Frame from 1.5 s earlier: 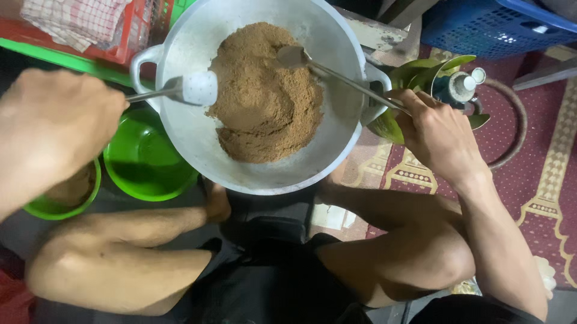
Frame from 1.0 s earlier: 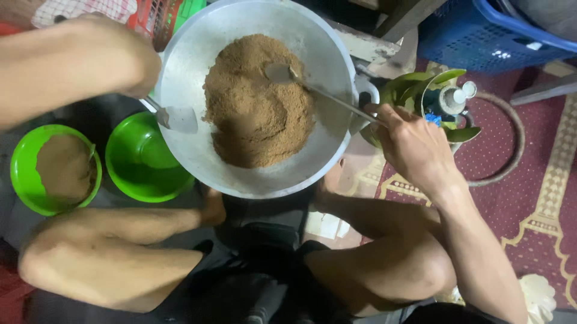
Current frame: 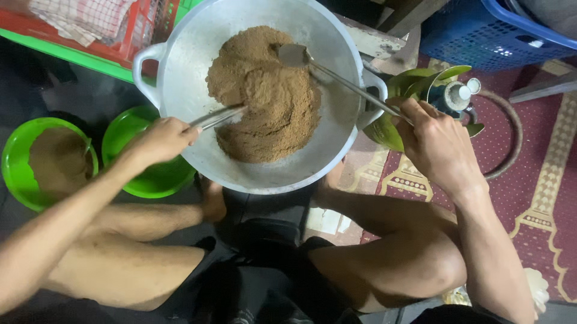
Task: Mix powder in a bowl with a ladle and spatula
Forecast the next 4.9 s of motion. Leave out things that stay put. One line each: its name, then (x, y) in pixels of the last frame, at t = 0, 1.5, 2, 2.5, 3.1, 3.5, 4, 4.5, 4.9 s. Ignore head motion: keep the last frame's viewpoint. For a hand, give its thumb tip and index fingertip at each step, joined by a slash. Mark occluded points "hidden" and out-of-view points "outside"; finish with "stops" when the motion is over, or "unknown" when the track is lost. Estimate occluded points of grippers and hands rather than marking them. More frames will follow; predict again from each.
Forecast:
perforated metal spatula: (215, 118) (179, 54) (193, 66) (184, 57) (169, 56) (166, 55) (172, 46) (169, 46) (177, 46)
long-handled metal ladle: (341, 80) (315, 108) (318, 97) (321, 38) (338, 35) (303, 82) (272, 50) (316, 41) (294, 54)
left hand: (199, 128)/(188, 149) (139, 109)/(136, 123) (149, 118)/(141, 124) (139, 113)/(135, 117) (122, 117)/(123, 124) (120, 115)/(121, 118) (126, 110)/(126, 114) (120, 110)/(121, 117) (128, 107)/(126, 110)
right hand: (395, 121)/(393, 103) (375, 127)/(354, 109) (361, 117)/(355, 103) (377, 60)/(387, 74) (404, 68)/(399, 49) (361, 94)/(348, 83) (325, 41)/(323, 37) (397, 37)/(378, 15) (364, 42)/(359, 37)

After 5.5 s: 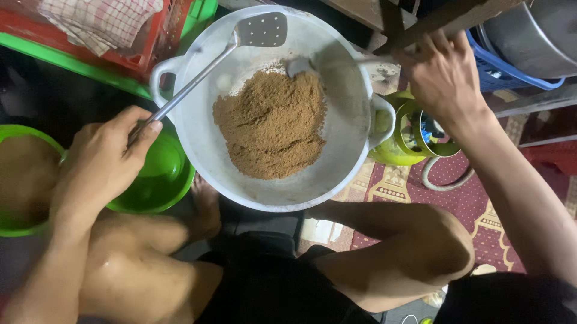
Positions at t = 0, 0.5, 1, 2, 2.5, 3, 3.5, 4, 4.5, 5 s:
perforated metal spatula: (211, 66) (212, 65) (211, 63) (203, 70) (204, 69) (205, 72) (192, 69) (193, 69) (194, 72) (190, 68)
long-handled metal ladle: (343, 63) (345, 124) (333, 119) (317, 152) (321, 142) (364, 148) (292, 163) (304, 149) (330, 173) (292, 134)
left hand: (157, 126)/(149, 126) (159, 125)/(151, 123) (158, 121)/(152, 118) (149, 128)/(143, 129) (150, 127)/(144, 125) (151, 130)/(144, 128) (140, 129)/(135, 131) (140, 129)/(134, 127) (142, 132)/(134, 132) (136, 131)/(132, 129)
right hand: (414, 63)/(397, 51) (389, 120)/(381, 117) (391, 134)/(377, 120) (363, 148)/(354, 153) (385, 163)/(374, 162) (421, 127)/(410, 132) (334, 175)/(322, 173) (362, 175)/(353, 182) (382, 175)/(373, 176) (338, 162)/(328, 171)

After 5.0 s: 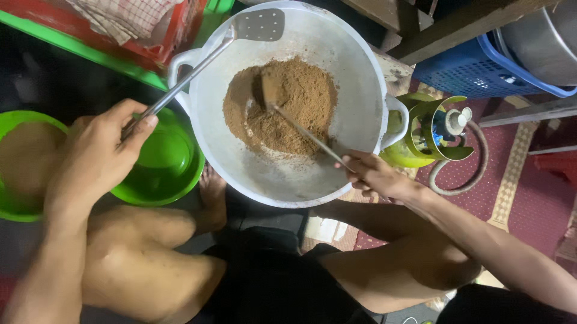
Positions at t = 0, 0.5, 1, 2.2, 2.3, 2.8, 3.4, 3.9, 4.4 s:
perforated metal spatula: (206, 60) (210, 63) (208, 62) (228, 96) (220, 96) (220, 108) (215, 119) (216, 83) (216, 74)
long-handled metal ladle: (302, 131) (339, 168) (275, 152) (350, 122) (371, 110) (362, 114) (362, 114) (371, 109) (351, 127)
left hand: (151, 121)/(146, 119) (156, 120)/(149, 119) (154, 121)/(147, 120) (172, 126)/(154, 138) (170, 121)/(146, 123) (189, 93)/(162, 90) (183, 132)/(168, 142) (163, 112)/(136, 115) (187, 63)/(163, 61)
right hand: (347, 160)/(336, 169) (397, 186)/(390, 185) (321, 177)/(313, 166) (428, 155)/(396, 133) (441, 144)/(413, 122) (397, 131)/(384, 124) (400, 142)/(392, 125) (441, 143)/(417, 120) (387, 132)/(374, 129)

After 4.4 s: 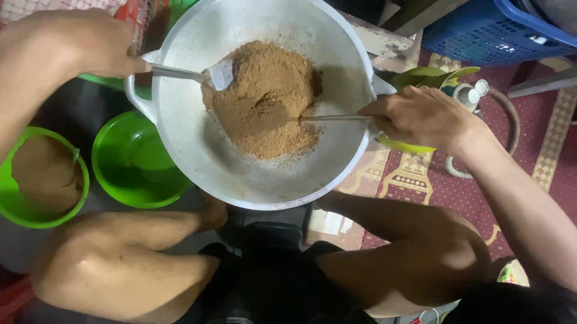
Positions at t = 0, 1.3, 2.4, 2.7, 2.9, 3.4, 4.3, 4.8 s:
perforated metal spatula: (185, 74) (167, 107) (207, 133) (196, 112) (184, 107) (178, 94) (203, 101) (205, 71)
long-handled metal ladle: (332, 118) (318, 61) (337, 108) (329, 93) (349, 89) (351, 119) (328, 115) (313, 108)
left hand: (149, 67)/(128, 67) (105, 144)/(71, 155) (183, 139)/(154, 158) (150, 144)/(128, 147) (130, 144)/(99, 153) (136, 92)/(108, 85) (182, 109)/(149, 127) (161, 103)/(140, 105)
right hand: (371, 121)/(359, 117) (377, 92)/(361, 71) (376, 127)/(358, 111) (412, 125)/(386, 110) (426, 125)/(412, 100) (390, 119)/(387, 130) (367, 125)/(353, 118) (410, 126)/(364, 117)

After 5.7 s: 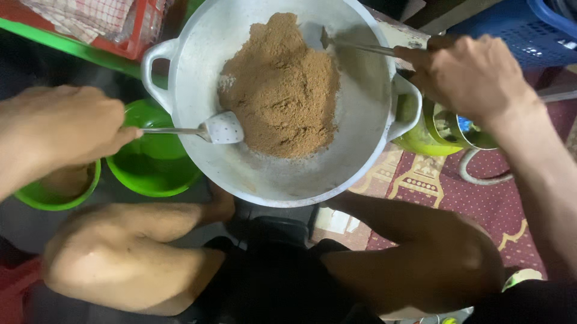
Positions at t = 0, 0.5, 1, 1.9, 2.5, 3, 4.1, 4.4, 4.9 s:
perforated metal spatula: (189, 131) (216, 126) (219, 130) (181, 79) (204, 88) (211, 90) (199, 106) (210, 104) (208, 103)
long-handled metal ladle: (352, 46) (336, 66) (340, 70) (378, 80) (362, 102) (357, 105) (368, 126) (349, 119) (361, 117)
left hand: (138, 133)/(100, 132) (183, 124)/(161, 123) (197, 144)/(181, 159) (126, 103)/(94, 122) (169, 91)/(132, 95) (183, 103)/(161, 124) (162, 103)/(136, 100) (178, 105)/(149, 107) (179, 125)/(160, 139)
right hand: (424, 61)/(466, 88) (383, 71)/(363, 68) (396, 90)/(369, 75) (447, 103)/(455, 116) (401, 114)/(392, 110) (399, 126)/(385, 113) (418, 134)/(401, 123) (389, 128)/(382, 128) (403, 142)/(395, 121)

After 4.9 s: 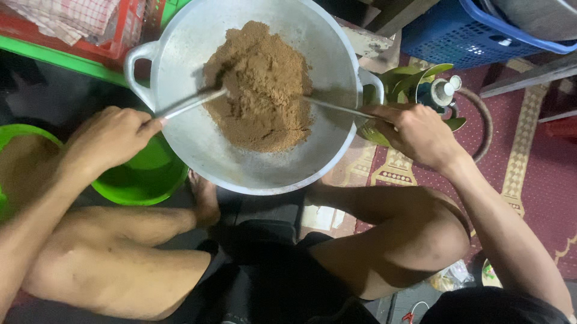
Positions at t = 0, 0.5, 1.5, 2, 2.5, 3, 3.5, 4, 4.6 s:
perforated metal spatula: (191, 103) (187, 103) (174, 104) (182, 95) (173, 84) (180, 89) (155, 91) (170, 95) (208, 128)
long-handled metal ladle: (334, 106) (331, 74) (327, 113) (306, 101) (312, 75) (329, 87) (329, 91) (342, 89) (339, 83)
left hand: (164, 122)/(145, 139) (140, 138)/(116, 140) (122, 143)/(115, 145) (124, 137)/(117, 137) (113, 131)/(104, 133) (121, 133)/(109, 141) (104, 90)/(62, 99) (140, 76)/(107, 82) (186, 132)/(171, 154)
right hand: (371, 124)/(363, 108) (397, 105)/(380, 87) (375, 125)/(362, 119) (346, 118)/(334, 106) (370, 100)/(351, 83) (402, 134)/(365, 105) (404, 134)/(379, 109) (417, 135)/(387, 105) (399, 122)/(384, 98)

